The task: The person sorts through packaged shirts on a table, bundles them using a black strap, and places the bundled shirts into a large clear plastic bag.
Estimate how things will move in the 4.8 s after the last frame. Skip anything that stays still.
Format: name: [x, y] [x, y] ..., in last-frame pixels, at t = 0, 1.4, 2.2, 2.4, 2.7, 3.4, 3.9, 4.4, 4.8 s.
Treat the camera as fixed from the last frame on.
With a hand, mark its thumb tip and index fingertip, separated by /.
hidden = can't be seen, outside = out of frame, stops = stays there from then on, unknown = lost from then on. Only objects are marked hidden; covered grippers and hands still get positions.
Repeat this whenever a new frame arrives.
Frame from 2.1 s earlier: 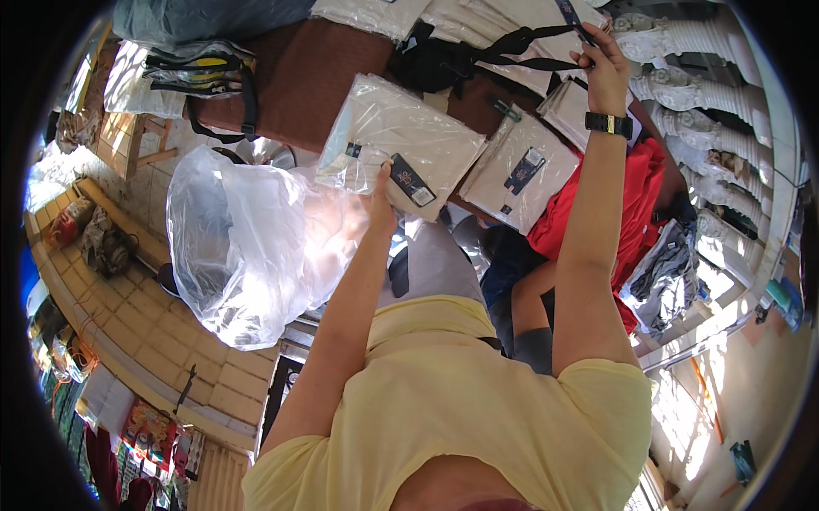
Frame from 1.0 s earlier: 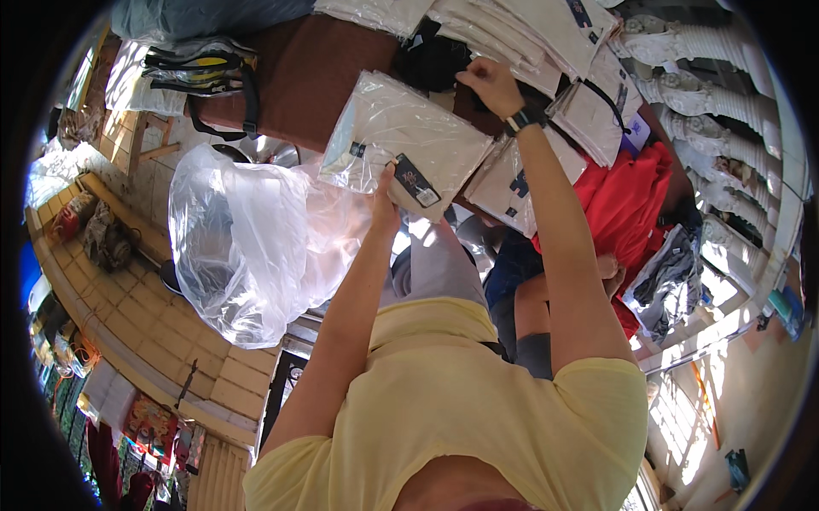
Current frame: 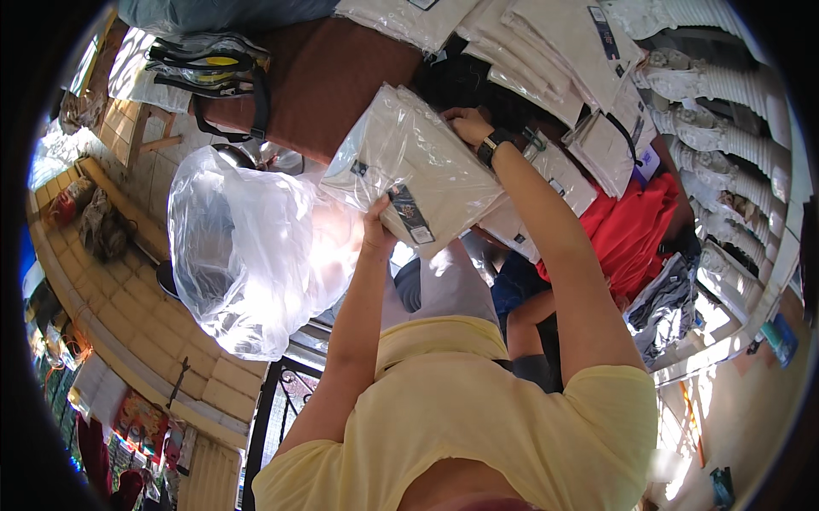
stack of packaged cream shirts: [413, 166] [383, 196] [445, 246] [481, 198] [474, 191] [461, 132] [454, 136] [421, 148] [428, 144]
left hand: [382, 197]/[399, 190] [332, 222]/[351, 187] [429, 282]/[417, 232] [418, 230]/[422, 202] [418, 199]/[421, 178] [440, 163]/[416, 118] [440, 177]/[420, 133] [423, 188]/[415, 180] [421, 178]/[409, 176]
right hand: [444, 124]/[438, 118] [446, 167]/[422, 141] [470, 280]/[490, 231] [491, 244]/[502, 201] [495, 217]/[503, 181] [490, 149]/[497, 119] [489, 154]/[490, 115] [442, 147]/[433, 107] [461, 165]/[501, 162]

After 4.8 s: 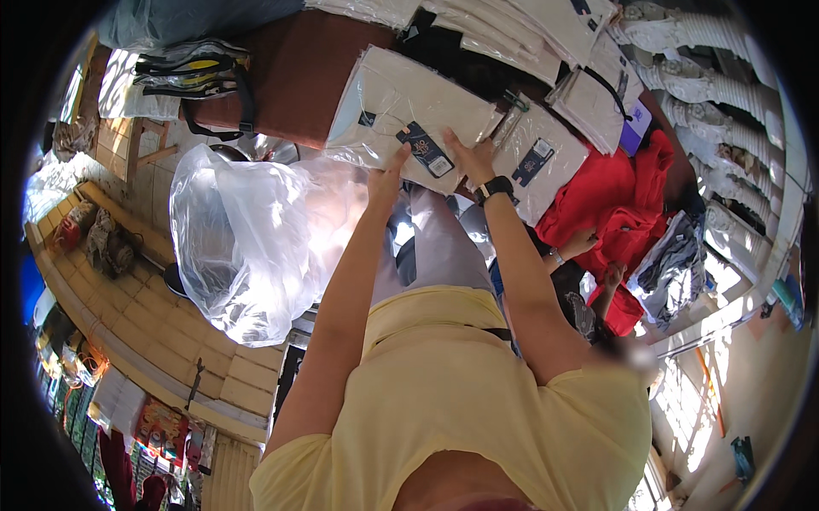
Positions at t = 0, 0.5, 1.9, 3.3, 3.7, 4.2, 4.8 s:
stack of packaged cream shirts: [409, 118] [401, 116] [406, 125] [436, 141] stops
black fabric strap: hidden [388, 183] [406, 144] [440, 101] [499, 211] [409, 237] [406, 193]
left hand: [405, 150]/[395, 151] [395, 189]/[382, 190] [413, 86]/[430, 69] [416, 138]/[429, 118] [529, 257]/[547, 261] [418, 243]/[400, 230] [399, 184]/[386, 170]
right hand: [444, 134]/[486, 128] [431, 127]/[476, 127] [456, 103]/[486, 103] [471, 146]/[481, 143] [468, 139]/[481, 138] stops

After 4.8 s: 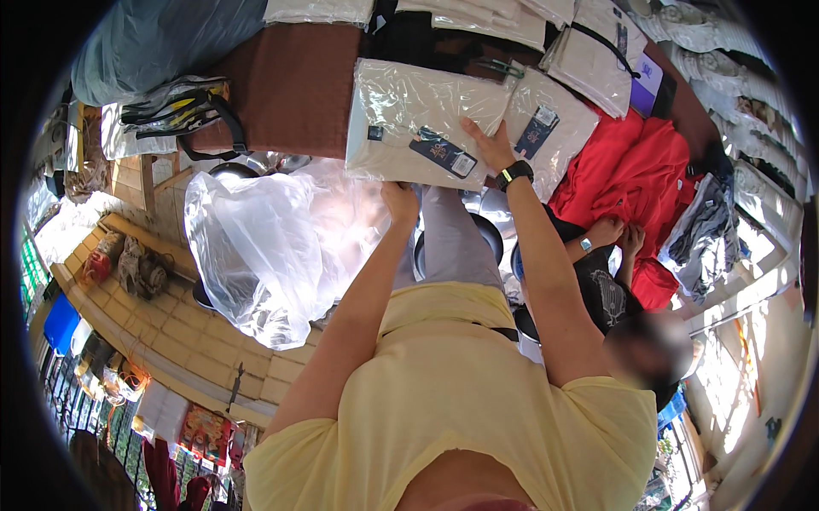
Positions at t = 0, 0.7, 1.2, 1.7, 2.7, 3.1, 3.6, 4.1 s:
black fabric strap: [403, 187] [436, 187] [412, 199] [413, 225] [427, 187] [430, 134] [430, 121] [429, 125]
left hand: [402, 176]/[386, 163] [439, 178]/[437, 174] [423, 215]/[406, 202] [412, 284]/[407, 278] [438, 222]/[438, 216] [439, 92]/[453, 83] [450, 62]/[461, 60] [413, 61]/[400, 45]
right hand: [463, 122]/[482, 114] [463, 119]/[483, 109] [461, 118]/[485, 105] [458, 116]/[484, 106] [457, 115]/[488, 107] [464, 113]/[514, 90] [441, 113]/[435, 108] [431, 84]/[437, 82]

